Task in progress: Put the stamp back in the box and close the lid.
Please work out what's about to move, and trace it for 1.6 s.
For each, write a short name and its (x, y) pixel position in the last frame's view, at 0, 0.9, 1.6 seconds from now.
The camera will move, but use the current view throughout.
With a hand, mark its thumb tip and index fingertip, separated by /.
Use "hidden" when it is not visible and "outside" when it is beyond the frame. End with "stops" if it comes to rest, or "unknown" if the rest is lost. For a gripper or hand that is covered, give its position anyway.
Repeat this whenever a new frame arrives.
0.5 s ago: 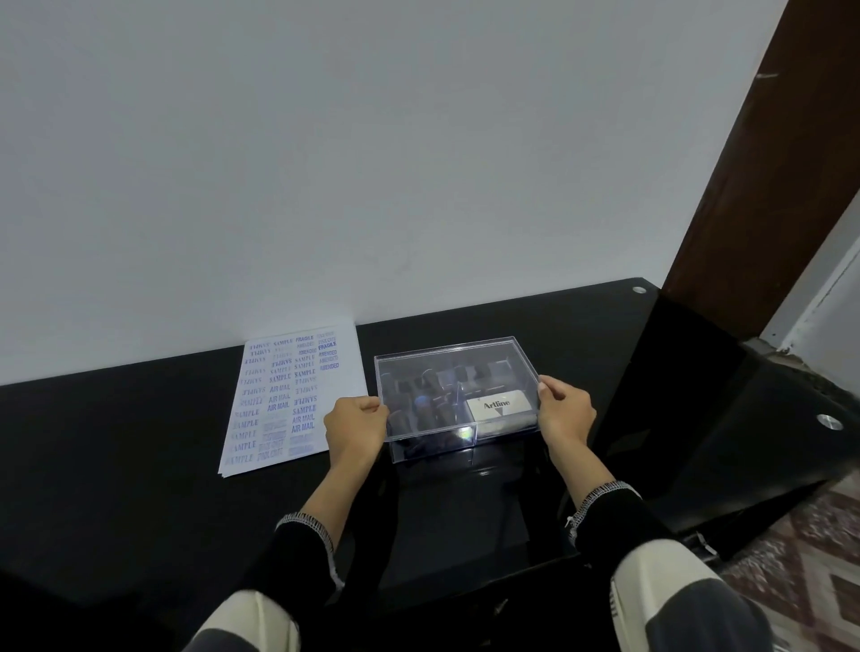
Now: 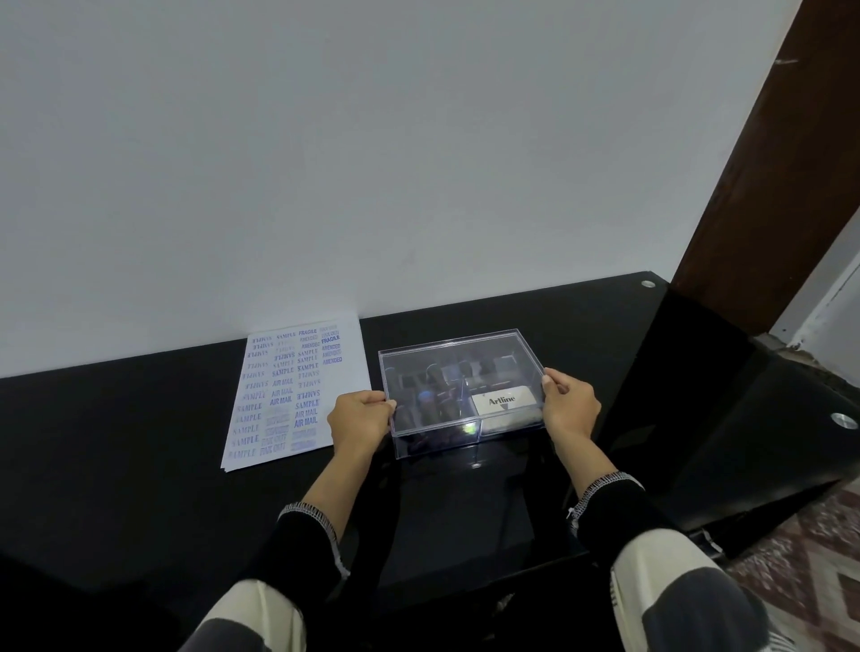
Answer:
clear plastic box lid: (465, 380) (448, 346) (421, 310)
clear plastic box of stamps: (468, 401) (450, 365) (424, 328)
left hand: (391, 401)/(390, 397) (332, 457)/(314, 434) (316, 452)/(313, 431)
right hand: (552, 376)/(549, 368) (430, 390)/(434, 367) (410, 348)/(409, 326)

